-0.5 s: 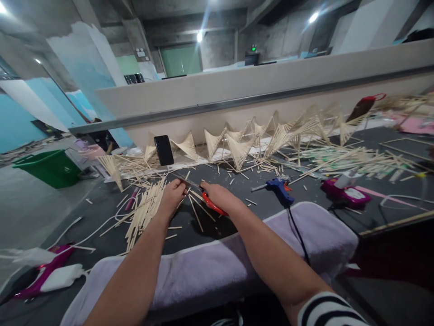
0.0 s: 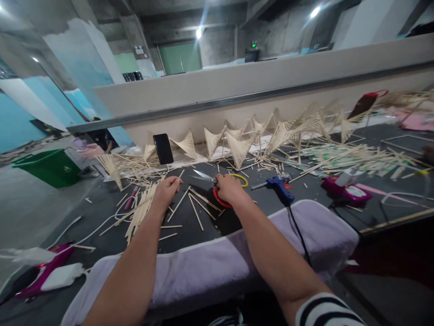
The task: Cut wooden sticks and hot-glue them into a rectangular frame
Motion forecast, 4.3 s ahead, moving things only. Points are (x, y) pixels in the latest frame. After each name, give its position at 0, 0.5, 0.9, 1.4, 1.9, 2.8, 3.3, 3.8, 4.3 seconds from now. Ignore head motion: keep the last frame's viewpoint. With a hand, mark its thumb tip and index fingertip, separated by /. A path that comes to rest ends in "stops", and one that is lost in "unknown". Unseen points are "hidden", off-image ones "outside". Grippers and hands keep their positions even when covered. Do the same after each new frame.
bunch of wooden sticks: (200, 206) (200, 206) (200, 206) (200, 206) (200, 206) (200, 206) (195, 204) (195, 193) hidden
thin wooden stick: (178, 182) (192, 190) (195, 194) (194, 198) (193, 203) (181, 204) (181, 203) (182, 201) (175, 195)
left hand: (180, 181)/(182, 184) (193, 190)/(193, 194) (195, 195)/(195, 197) (181, 186)/(182, 189) (196, 198)/(191, 197) (183, 196)/(183, 199) (182, 196)/(182, 198) (185, 194)/(183, 196) (191, 185)/(188, 188)
right hand: (220, 188)/(217, 180) (205, 185)/(201, 181) (202, 194)/(200, 195) (202, 189)/(202, 191) (207, 185)/(202, 187) (195, 242)/(190, 245) (195, 209)/(199, 200) (199, 201)/(200, 198) unknown

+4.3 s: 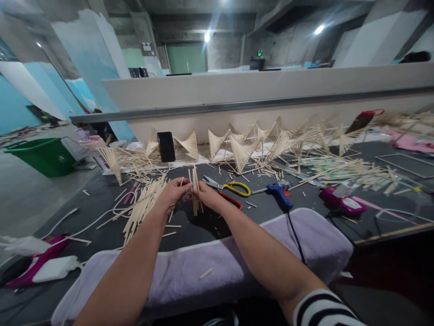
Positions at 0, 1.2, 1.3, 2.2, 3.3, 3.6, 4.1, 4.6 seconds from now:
bunch of wooden sticks: hidden (200, 187) (202, 187) (200, 190) (196, 192) (194, 194) (194, 195) (192, 185)
left hand: (195, 184)/(191, 187) (165, 209)/(162, 208) (163, 209)/(161, 208) (175, 180)/(176, 174) (176, 185)/(176, 183) (193, 183)/(195, 185) (194, 184)/(197, 184) (194, 179)/(198, 179)

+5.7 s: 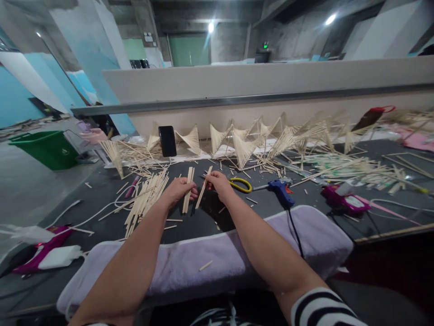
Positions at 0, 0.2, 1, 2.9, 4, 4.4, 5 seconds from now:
bunch of wooden sticks: (188, 190) (177, 196) hidden hidden hidden hidden hidden
left hand: (197, 186)/(196, 189) (186, 194)/(186, 195) (207, 188)/(205, 186) (196, 181)/(199, 176) (177, 192)/(173, 193) (190, 178)/(193, 179) (161, 184)/(163, 188)

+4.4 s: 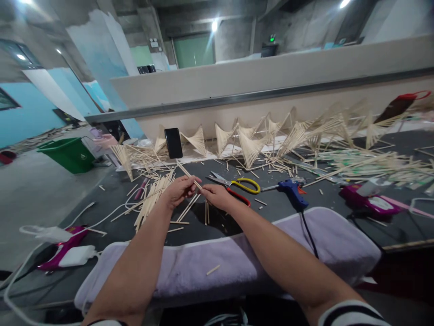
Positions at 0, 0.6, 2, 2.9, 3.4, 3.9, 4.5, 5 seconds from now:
blue hot glue gun: (292, 191) (292, 191) (292, 191) (292, 191) (292, 191) (288, 185) (291, 168) (238, 167)
thin wooden stick: hidden hidden (195, 184) (196, 187) (205, 189) (197, 183) (196, 183) hidden
thin wooden stick: hidden hidden (202, 180) (215, 208) stops
left hand: (195, 179)/(198, 180) (165, 187)/(167, 190) (197, 177)/(200, 176) (203, 187)/(205, 183) (209, 190)/(210, 189) (200, 183)/(202, 182) (198, 183)/(202, 183) unknown
right hand: (201, 190)/(199, 193) (206, 185)/(201, 185) (204, 195)/(202, 200) (221, 184)/(221, 187) (224, 181)/(221, 182) (273, 183)/(272, 172) (295, 177)/(292, 161) (233, 171)/(229, 164)

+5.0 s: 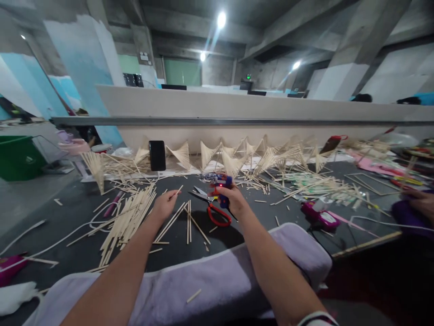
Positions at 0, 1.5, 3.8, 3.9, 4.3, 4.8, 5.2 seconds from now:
blue hot glue gun: (222, 185) (211, 196) (251, 202) (252, 203) (255, 206) stops
thin wooden stick: (198, 227) (198, 227) (198, 227) (198, 227) (199, 230) (213, 205) (210, 200)
right hand: (219, 189)/(215, 181) (203, 202)/(209, 210) (255, 210)/(255, 201) unknown

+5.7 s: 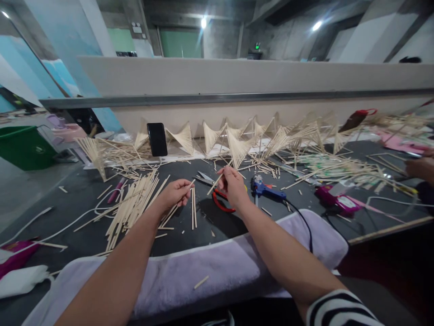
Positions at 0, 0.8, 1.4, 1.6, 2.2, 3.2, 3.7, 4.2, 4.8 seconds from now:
thin wooden stick: (218, 180) (215, 181) (202, 182) (206, 182) (204, 190) stops
right hand: (227, 167)/(219, 175) (210, 183)/(206, 176) (206, 196)/(197, 176) (205, 188)/(201, 184) (200, 192)/(194, 186) stops

